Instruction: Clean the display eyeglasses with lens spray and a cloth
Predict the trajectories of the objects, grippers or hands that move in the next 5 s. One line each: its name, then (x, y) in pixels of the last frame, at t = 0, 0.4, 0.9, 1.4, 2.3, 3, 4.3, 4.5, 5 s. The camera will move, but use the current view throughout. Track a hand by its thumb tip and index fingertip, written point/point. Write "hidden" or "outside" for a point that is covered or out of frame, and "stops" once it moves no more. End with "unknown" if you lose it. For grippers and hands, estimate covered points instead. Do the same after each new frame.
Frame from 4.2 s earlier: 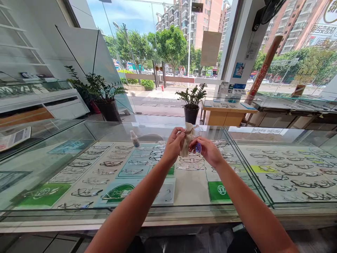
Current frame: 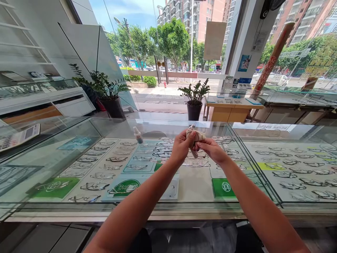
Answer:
beige cleaning cloth: (195, 139) (195, 140) (194, 138) (195, 141) (195, 141) (194, 138) (194, 138) (192, 134) (202, 131)
thin metal-framed eyeglasses: (199, 141) (199, 138) (199, 139) (200, 138) (200, 138) (199, 138) (200, 141) (202, 135) (207, 131)
left hand: (196, 132)/(195, 139) (196, 134)/(200, 134) (202, 140)/(199, 136) (197, 134)/(199, 138) (196, 132)/(198, 136) (201, 135)/(197, 139) (189, 126)/(194, 132) (186, 125)/(191, 127) (205, 140)/(210, 137)
right hand: (197, 144)/(195, 149) (202, 141)/(200, 147) (200, 142)/(198, 148) (202, 142)/(201, 148) (200, 142)/(200, 149) (197, 145)/(196, 151) (201, 138)/(198, 144) (203, 134)/(200, 139) (204, 137)/(202, 144)

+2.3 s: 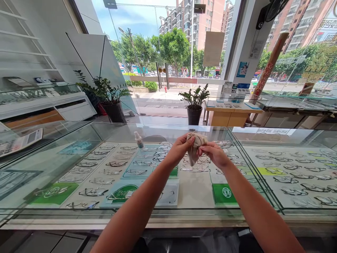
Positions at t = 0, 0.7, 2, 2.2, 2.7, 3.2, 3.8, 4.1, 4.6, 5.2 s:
beige cleaning cloth: (195, 146) (194, 143) (194, 143) (192, 139) (202, 136) (199, 152) stops
thin metal-framed eyeglasses: (200, 143) (199, 143) (200, 146) (202, 139) (207, 136) (209, 138) (206, 142) stops
left hand: (196, 138)/(198, 141) (200, 140)/(197, 143) (189, 131)/(194, 136) (186, 130)/(191, 132) (205, 145)/(210, 142) (198, 137)/(204, 143) (200, 140)/(206, 146) (198, 138)/(205, 144) (204, 145)/(207, 145) (207, 146)/(209, 145)
right hand: (200, 147)/(200, 154) (197, 150)/(196, 156) (201, 142)/(198, 149) (203, 139)/(200, 144) (204, 142)/(202, 148) (213, 133)/(208, 138) (209, 135)/(204, 140) stops

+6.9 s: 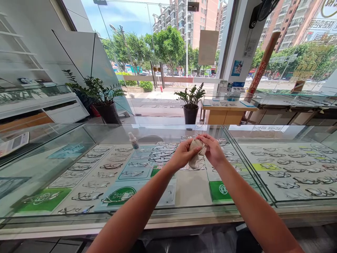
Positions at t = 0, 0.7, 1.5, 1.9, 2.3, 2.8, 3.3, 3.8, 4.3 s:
beige cleaning cloth: (196, 150) (194, 150) (196, 150) (195, 151) (195, 154) (192, 141) (200, 138) (206, 184) (201, 195)
thin metal-framed eyeglasses: (202, 143) (198, 143) (203, 142) (201, 142) (199, 144) (204, 133) (206, 132) (225, 119) (211, 131)
left hand: (203, 146)/(202, 145) (196, 138)/(194, 147) (202, 145)/(204, 144) (202, 144)/(200, 145) (196, 137)/(198, 145) (187, 131)/(194, 135) (202, 144)/(210, 143) (217, 164)/(206, 174) (220, 181)/(222, 177)
right hand: (201, 136)/(200, 138) (198, 138)/(197, 139) (203, 135)/(202, 136) (199, 137)/(199, 139) (198, 139)/(197, 139) (203, 136)/(202, 138) (204, 137)/(202, 140) (223, 125)/(222, 127) (214, 130)/(213, 131)

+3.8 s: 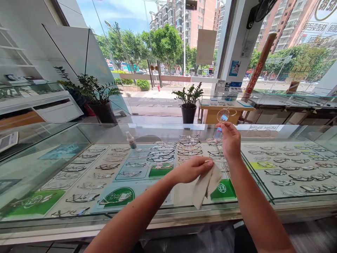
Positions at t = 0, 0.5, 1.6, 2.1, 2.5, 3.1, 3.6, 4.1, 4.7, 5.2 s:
beige cleaning cloth: (206, 183) (200, 194) (202, 185) stops
thin metal-framed eyeglasses: (224, 118) (210, 130) (201, 110) (193, 100) (191, 95) stops
left hand: (216, 163)/(205, 173) (219, 180)/(221, 176) (199, 120)/(195, 100) (187, 108)/(175, 92) (181, 102)/(170, 84) (179, 101)/(167, 79) (180, 101)/(165, 83) (181, 100)/(163, 81) (181, 99)/(165, 84) (181, 99)/(167, 87)
right hand: (222, 124)/(220, 126) (213, 129)/(211, 131) (206, 108)/(209, 116) (201, 113)/(211, 89) (200, 105)/(209, 91) (198, 103)/(206, 89) (199, 103)/(215, 89) (200, 103)/(214, 89) (199, 102)/(211, 93) (200, 101)/(212, 92)

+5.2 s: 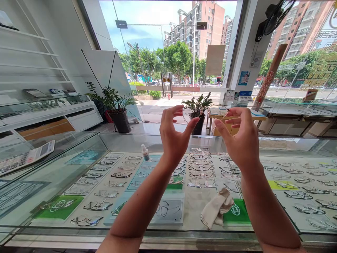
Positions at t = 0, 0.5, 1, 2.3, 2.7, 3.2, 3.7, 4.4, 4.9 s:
right hand: (216, 121)/(227, 112) (218, 120)/(227, 112) (216, 122)/(224, 114) (227, 114)/(227, 113) (228, 115)/(229, 115) (230, 115)/(228, 116) (225, 112)/(222, 113) (227, 113)/(227, 114) (229, 114)/(227, 113)

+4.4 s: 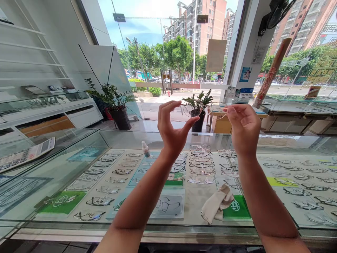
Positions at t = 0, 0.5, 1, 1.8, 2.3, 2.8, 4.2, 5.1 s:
thin metal-framed eyeglasses: (204, 111) (206, 111) (206, 112) (206, 113) (204, 113) (207, 122) (206, 121) (216, 132)
left hand: (198, 117)/(181, 104) (198, 117)/(183, 104) (197, 117)/(184, 104) (196, 116)/(186, 104) (196, 115)/(187, 104) (207, 128)/(199, 109) (205, 126)/(200, 127) (216, 132)/(214, 136)
right hand: (229, 109)/(229, 110) (230, 110)/(229, 110) (229, 110)/(228, 110) (227, 111)/(226, 111) (225, 114)/(225, 111) (213, 123)/(212, 126) (211, 124)/(212, 126) (235, 120)/(243, 131)

